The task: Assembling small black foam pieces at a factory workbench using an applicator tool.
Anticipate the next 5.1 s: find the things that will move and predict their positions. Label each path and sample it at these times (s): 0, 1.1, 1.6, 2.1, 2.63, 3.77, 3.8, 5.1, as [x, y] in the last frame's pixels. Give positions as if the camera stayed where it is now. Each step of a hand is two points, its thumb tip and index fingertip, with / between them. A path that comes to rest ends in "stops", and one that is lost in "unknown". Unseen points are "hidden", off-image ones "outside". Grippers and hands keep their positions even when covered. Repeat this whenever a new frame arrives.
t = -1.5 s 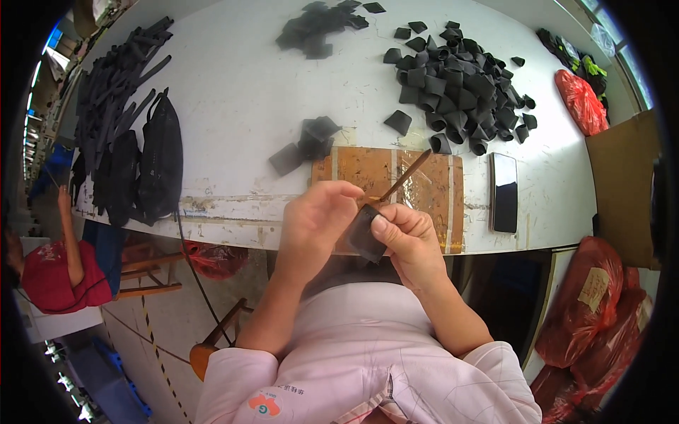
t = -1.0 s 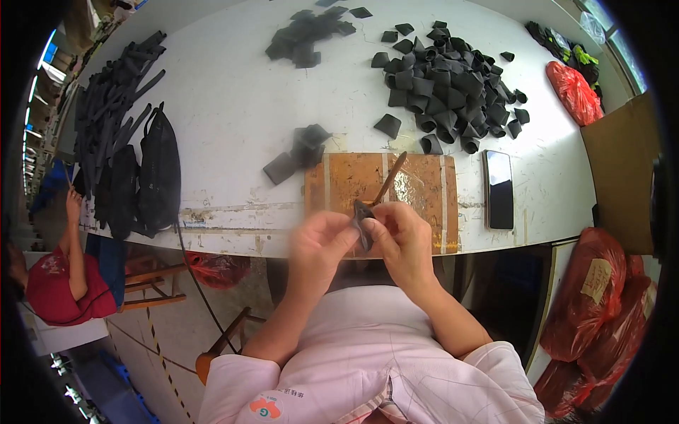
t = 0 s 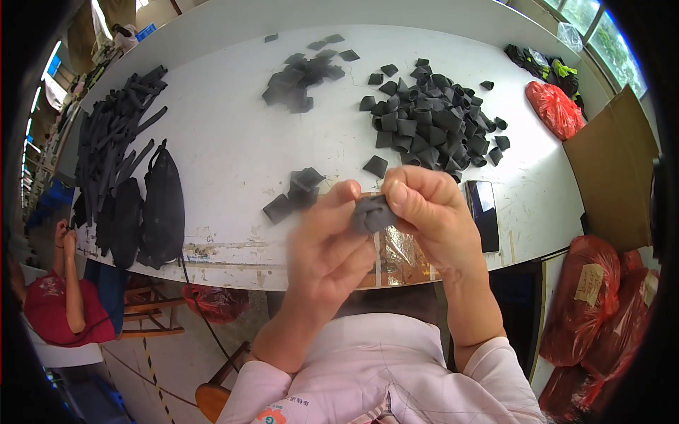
small black foam sleeve: [372, 214] [380, 207] [359, 203] [379, 205] [369, 203] [386, 247] [386, 247] hidden
small black foam sleeve: [278, 209] [278, 209] [278, 209] [278, 209] [278, 209] [278, 209] [278, 209] [361, 256]
left hand: [343, 202]/[351, 188] [376, 203]/[379, 196] [321, 194]/[336, 190] [370, 209]/[368, 195] [363, 207]/[361, 204] [377, 264]/[374, 265] [377, 264]/[374, 267] [347, 252]/[351, 256]
right hand: [391, 185]/[389, 209] [373, 223]/[381, 207] [376, 217]/[384, 200] [383, 215]/[381, 197] [380, 220]/[379, 208] [402, 255]/[403, 250] [408, 251]/[406, 248] [375, 268]/[379, 266]

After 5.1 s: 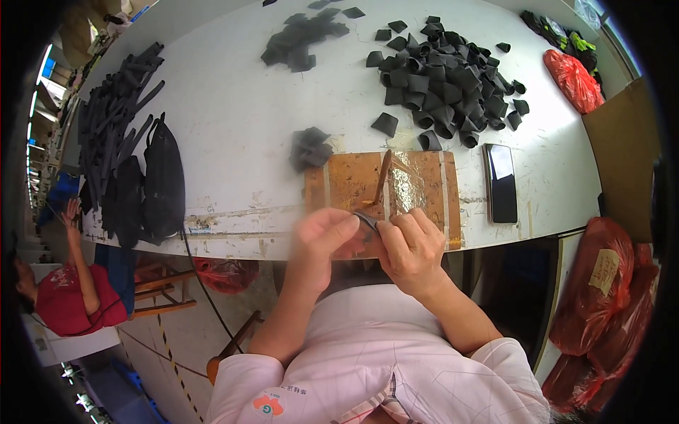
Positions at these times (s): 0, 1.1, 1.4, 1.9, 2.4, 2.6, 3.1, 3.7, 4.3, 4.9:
small black foam sleeve: [366, 222] [360, 224] [355, 206] [348, 208] [358, 213] [365, 219] [376, 180] [381, 168] [368, 160] [372, 158]
left hand: [350, 217]/[355, 222] [356, 231]/[358, 230] [345, 228]/[344, 226] [349, 222]/[346, 223] [348, 222]/[340, 202] [340, 216]/[340, 205] [346, 178]/[359, 145] [355, 160]/[344, 128] [313, 159]/[328, 156] [348, 159]/[352, 148]
right hand: [382, 235]/[386, 233] [358, 251]/[373, 231] [371, 245]/[391, 226] [363, 236]/[365, 221] [374, 218]/[373, 220] [381, 223]/[377, 234] [384, 154]/[387, 177] [380, 148]/[380, 165] [375, 181]/[379, 166] [375, 181]/[380, 163]

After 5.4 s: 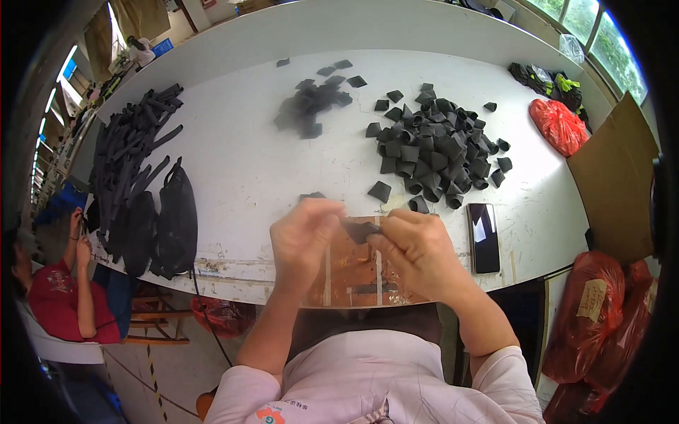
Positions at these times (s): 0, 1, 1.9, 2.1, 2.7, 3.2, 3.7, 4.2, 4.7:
small black foam sleeve: hidden [303, 215] [344, 262] [348, 257] [370, 263] [368, 239] [354, 229] [357, 230] [368, 234]
left hand: [334, 218]/[340, 209] [300, 225]/[298, 215] [347, 272]/[344, 270] [348, 271]/[345, 266] [351, 256]/[347, 244] [347, 223]/[345, 206] [323, 219]/[332, 223] [365, 229]/[360, 211] [364, 239]/[359, 234]
right hand: [374, 243]/[384, 240] [373, 282]/[370, 285] [348, 275]/[358, 268] [357, 274]/[362, 267] [381, 252]/[380, 268] [376, 217]/[377, 230] [366, 245]/[379, 224] [381, 246]/[384, 234] [382, 257]/[382, 240]

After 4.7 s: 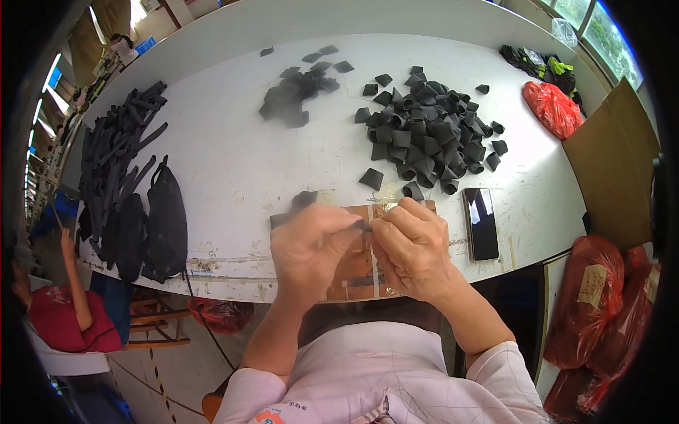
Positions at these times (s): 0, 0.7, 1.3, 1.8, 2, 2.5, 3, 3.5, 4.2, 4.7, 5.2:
small black foam sleeve: [362, 225] [412, 135] hidden hidden hidden hidden hidden hidden hidden hidden hidden
small black foam sleeve: hidden hidden [310, 208] [354, 247] [365, 260] [364, 249] [365, 229] [370, 222] [345, 222] [367, 222] [359, 220]
left hand: [357, 230]/[352, 225] [303, 209]/[301, 199] [300, 211]/[301, 208] [352, 259]/[350, 258] [352, 269]/[347, 246] [335, 244]/[342, 223] [347, 214]/[339, 182] [362, 216]/[365, 208] [313, 218]/[325, 217] [348, 217]/[350, 201] [322, 224]/[318, 198]
right hand: [378, 248]/[376, 230] [423, 159]/[413, 177] [361, 274]/[363, 269] [366, 261]/[367, 250] [374, 254]/[373, 248] [380, 225]/[378, 249] [381, 219]/[391, 203] [360, 229]/[375, 227] [365, 228]/[372, 221] [369, 237]/[374, 217] [374, 232]/[381, 227]

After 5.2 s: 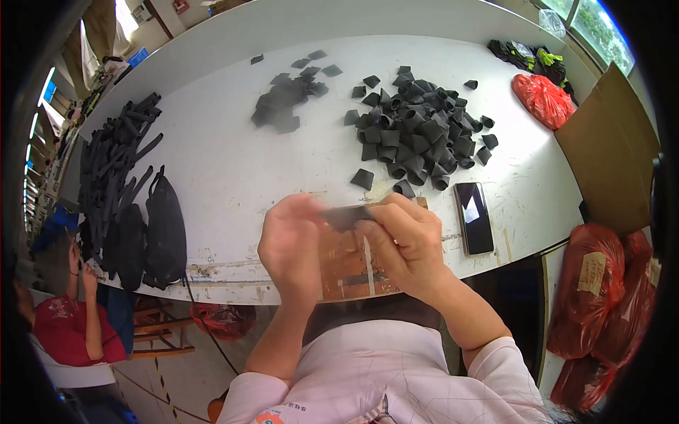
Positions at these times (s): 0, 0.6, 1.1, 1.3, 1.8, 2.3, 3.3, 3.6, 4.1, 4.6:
small black foam sleeve: [347, 217] [353, 246] [357, 260] [396, 201] hidden hidden hidden hidden hidden hidden
small black foam sleeve: [300, 204] [300, 204] [300, 204] [300, 204] [301, 199] [350, 271] [347, 265] [348, 248] [349, 224] [335, 215]
left hand: [310, 222]/[306, 198] [337, 258]/[333, 255] [354, 276]/[352, 277] [315, 235]/[313, 234] [301, 210]/[293, 201] [335, 274]/[341, 251] [341, 273]/[336, 255] [336, 240]/[336, 229] [337, 219]/[340, 203] [305, 208]/[313, 205]
right hand: [362, 229]/[369, 223] [361, 271]/[368, 266] [376, 266]/[376, 256] [415, 205]/[417, 197] [370, 263]/[372, 263] [368, 256]/[369, 263] [359, 257]/[360, 258] [368, 239]/[368, 258] [359, 203]/[363, 227] [348, 234]/[360, 213]

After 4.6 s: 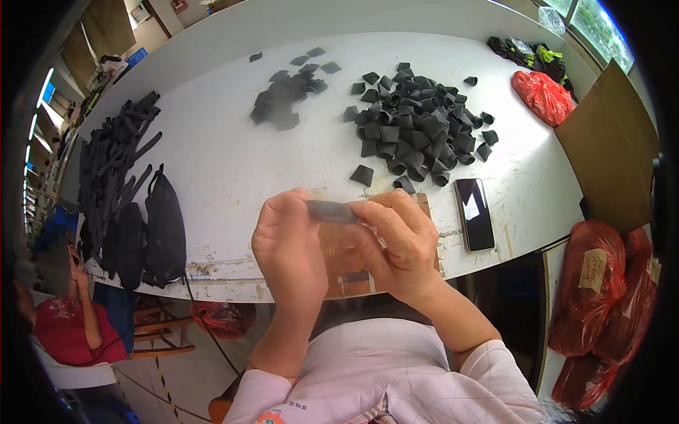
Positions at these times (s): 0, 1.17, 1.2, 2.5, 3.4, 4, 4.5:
small black foam sleeve: [332, 212] [370, 240] [369, 243] hidden hidden hidden hidden
small black foam sleeve: [270, 230] [270, 230] [270, 230] [283, 232] [336, 262] [343, 270] [346, 220]
left hand: [302, 205]/[311, 203] [364, 261]/[348, 239] [365, 261]/[351, 245] [272, 231]/[269, 224] [341, 271]/[339, 270] [334, 266]/[332, 251] [330, 214]/[334, 203]
right hand: [346, 231]/[358, 210] [402, 228]/[384, 241] [397, 232]/[380, 246] [352, 271]/[356, 267] [345, 279]/[349, 264] [359, 258]/[359, 263] [356, 197]/[358, 218]

